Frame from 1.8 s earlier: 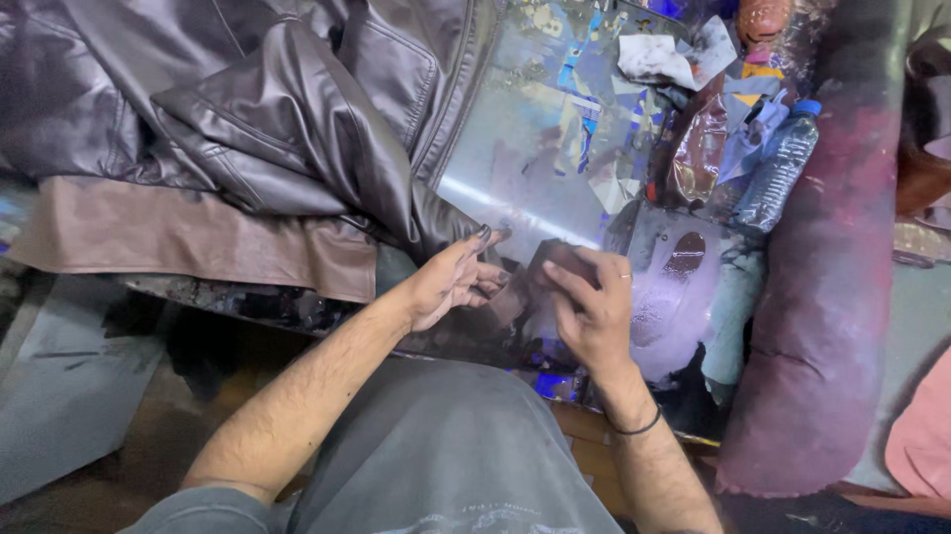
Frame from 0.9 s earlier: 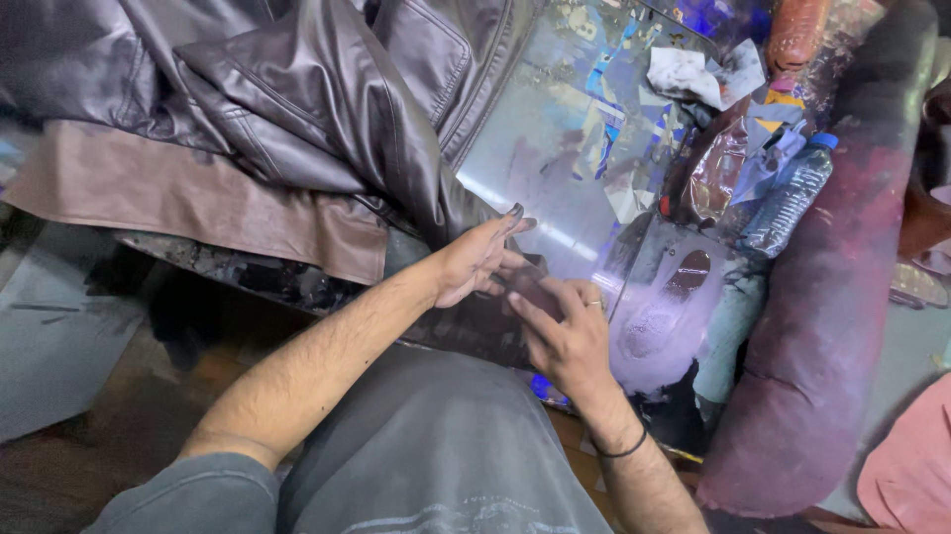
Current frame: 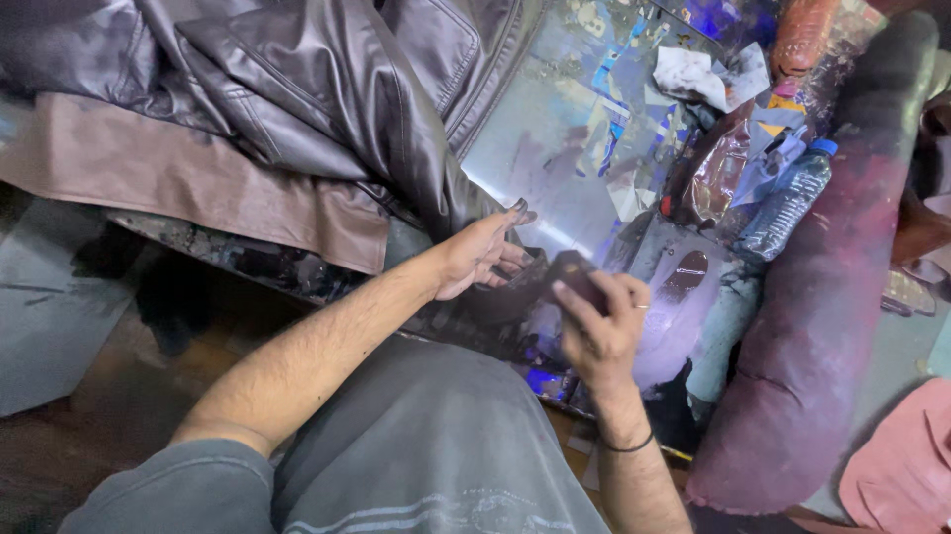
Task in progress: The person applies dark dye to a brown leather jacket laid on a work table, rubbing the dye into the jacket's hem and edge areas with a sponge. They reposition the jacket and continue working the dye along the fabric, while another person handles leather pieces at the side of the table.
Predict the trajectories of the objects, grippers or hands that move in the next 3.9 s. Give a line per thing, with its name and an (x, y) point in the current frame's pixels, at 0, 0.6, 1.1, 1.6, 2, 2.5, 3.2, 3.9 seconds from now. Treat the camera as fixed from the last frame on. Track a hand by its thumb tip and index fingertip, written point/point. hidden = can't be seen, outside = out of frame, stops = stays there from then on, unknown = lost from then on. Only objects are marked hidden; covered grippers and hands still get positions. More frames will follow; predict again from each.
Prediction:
dark brown leather jacket: (275, 77) (274, 62) (267, 47) (283, 30) (276, 42) (267, 48) (280, 27) (305, 18)
dye-stained sponge: (574, 277) (577, 265) (547, 271) (619, 277) (536, 286) (532, 278) (678, 342) (585, 278)
left hand: (514, 207)/(539, 218) (498, 218)/(523, 224) (475, 219)/(502, 223) (470, 226)/(503, 224) (454, 236)/(492, 234) (449, 238)/(489, 236) (456, 298)/(460, 272) (489, 288)/(495, 230)
right hand: (564, 307)/(550, 290) (557, 294)/(553, 273) (543, 290)/(541, 266) (598, 296)/(621, 272) (544, 315)/(526, 296) (542, 302)/(529, 286) (672, 347)/(694, 335) (579, 302)/(594, 281)

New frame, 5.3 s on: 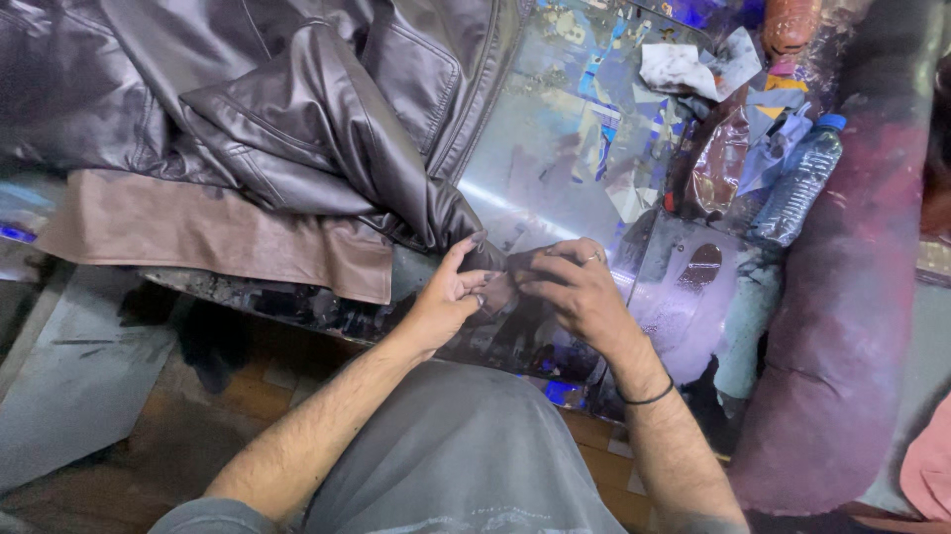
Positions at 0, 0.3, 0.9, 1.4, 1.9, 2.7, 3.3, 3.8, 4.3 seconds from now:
dark brown leather jacket: (267, 101) (267, 100) (269, 103) (274, 107) (275, 114) stops
dye-stained sponge: (530, 270) (531, 243) (534, 273) (523, 286) (533, 277) (518, 292) (528, 296) (533, 289) (511, 296)
left hand: (481, 302)/(480, 235) (480, 299)/(479, 237) (472, 285)/(486, 236) (458, 258)/(487, 236) (472, 264)/(488, 234) (468, 254)/(492, 231) (459, 246)/(490, 229) (458, 246)/(490, 232) (454, 256)/(486, 238)
right hand: (552, 303)/(525, 282) (542, 276)/(522, 255) (550, 302)/(526, 280) (531, 309)/(516, 288) (536, 299)/(527, 280) (542, 324)/(510, 313) (545, 313)/(520, 310) (536, 308)/(522, 303) (546, 318)/(515, 302)

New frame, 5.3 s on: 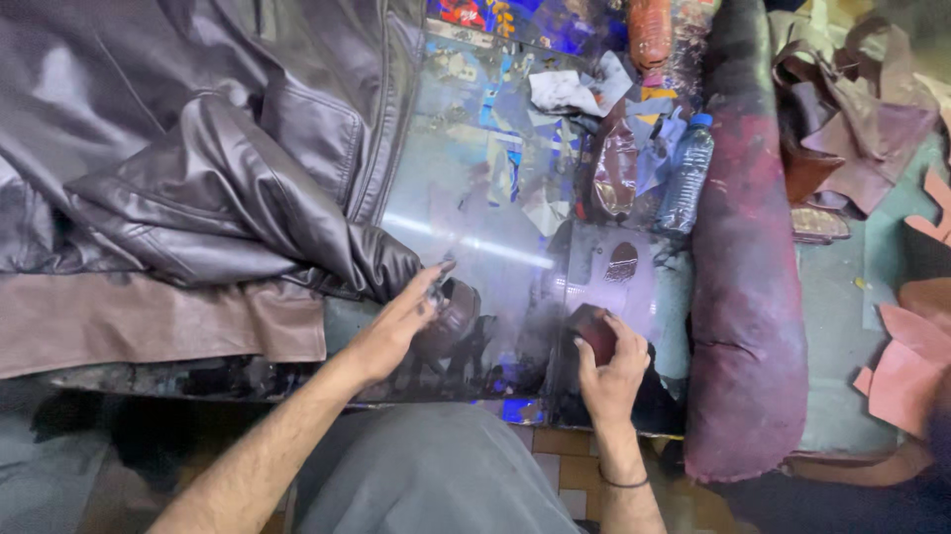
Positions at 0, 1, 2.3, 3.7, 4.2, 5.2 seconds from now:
dark brown leather jacket: (193, 148) (82, 97) (82, 97) (60, 73) outside outside
left hand: (435, 298)/(449, 261) (401, 389)/(404, 353) (259, 395)/(289, 382) outside outside outside
right hand: (580, 341)/(607, 317) (554, 129)/(553, 80) (386, 246)/(410, 224) (333, 233)/(354, 218) (323, 270)/(338, 254) outside/(38, 274)

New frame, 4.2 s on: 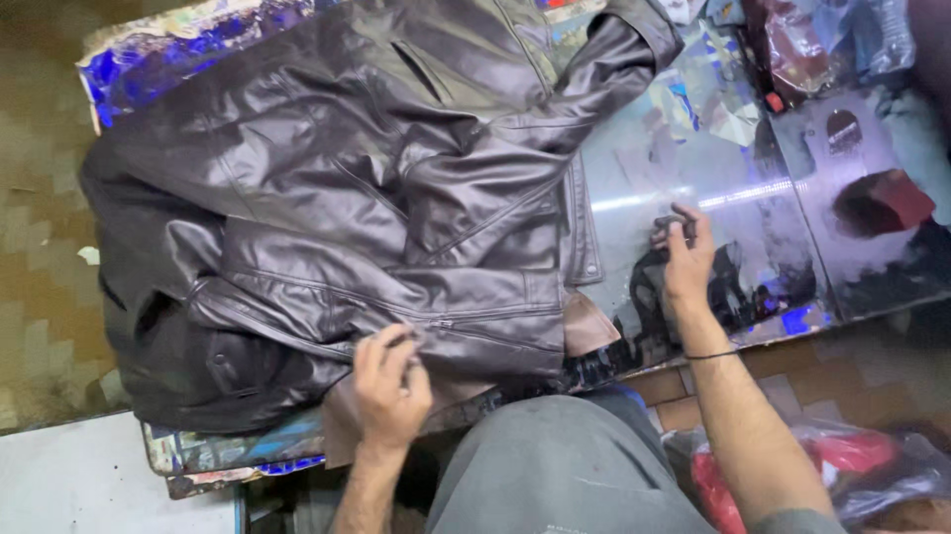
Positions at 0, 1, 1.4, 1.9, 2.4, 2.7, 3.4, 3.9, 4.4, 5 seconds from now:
dark brown leather jacket: (349, 208) (344, 189) (348, 188) (349, 186) (348, 182) (350, 187) (350, 185) (352, 183) (350, 183) (335, 199)
left hand: (412, 362)/(415, 341) (469, 390)/(477, 354) (496, 382)/(480, 348) (451, 359)/(451, 329) (477, 352)/(479, 331) (455, 324)/(460, 310) (483, 375)/(454, 359) (445, 370)/(430, 338) (414, 355)/(406, 324) (447, 370)/(446, 342)
right hand: (672, 226)/(674, 208) (533, 361)/(550, 295) (522, 352)/(531, 322) (500, 360)/(495, 325) (510, 349)/(510, 323) (503, 338)/(503, 313) (509, 334)/(502, 341) (498, 328)/(484, 325) (512, 315)/(487, 309) (507, 327)/(489, 317)

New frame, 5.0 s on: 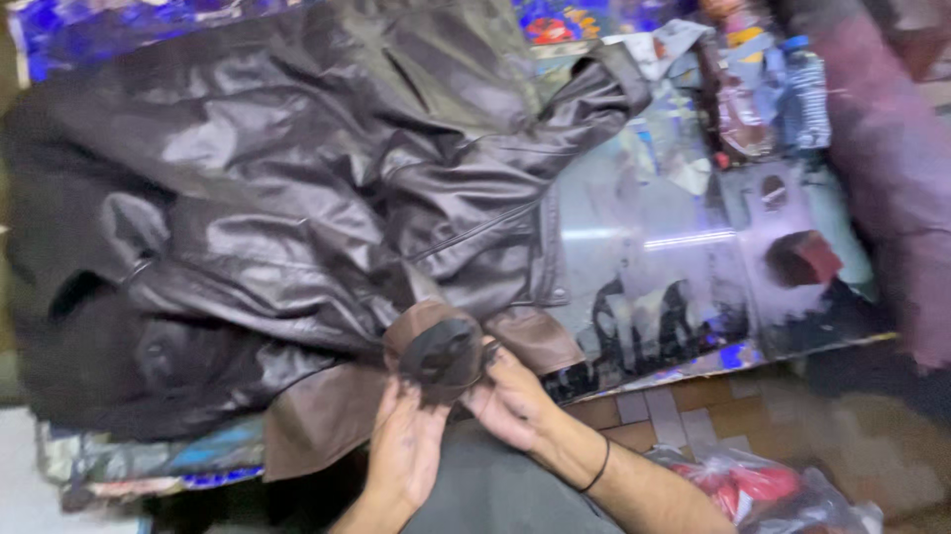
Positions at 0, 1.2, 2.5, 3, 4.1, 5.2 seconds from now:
dark brown leather jacket: (305, 200) (308, 217) (340, 192) (335, 206) (331, 228) (296, 242)
left hand: (412, 390)/(412, 360) (439, 411)/(431, 369) (455, 415)/(435, 356) (455, 428)/(440, 373) (451, 451)/(442, 389) (453, 402)/(414, 358)
right hand: (481, 348)/(463, 337) (502, 337)/(488, 328) (509, 385)/(492, 363) (500, 411)/(482, 372) (504, 354)/(497, 323) (499, 351)/(498, 338)

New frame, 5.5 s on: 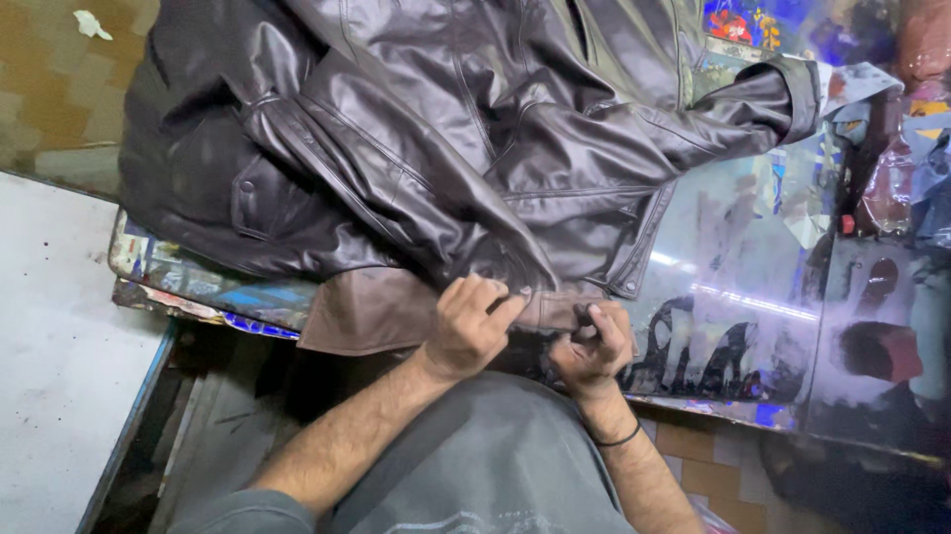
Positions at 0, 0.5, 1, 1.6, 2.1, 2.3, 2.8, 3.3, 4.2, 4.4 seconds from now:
dark brown leather jacket: (423, 126) (417, 136) (404, 132) (410, 130) (420, 131) (470, 140) (652, 146) (652, 144) (626, 159) (546, 154)
dye-stained sponge: (883, 352) (883, 352) (883, 352) (883, 352) (883, 352) (883, 352) (931, 348) (944, 335) (904, 358) (888, 359)
left hand: (505, 322)/(518, 297) (505, 332)/(496, 276) (481, 294)/(487, 237) (533, 322)/(504, 279) (520, 330)/(525, 315) (581, 356)/(578, 304) (674, 325)/(658, 281) (672, 290)/(662, 254) (668, 284)/(652, 263) (639, 266)/(632, 259)
right hand: (572, 323)/(594, 310) (579, 304)/(613, 280) (552, 330)/(585, 295) (577, 279)/(603, 258) (605, 297)/(647, 287) (612, 308)/(630, 274) outside outside (947, 367)/outside (915, 361)/(930, 348)

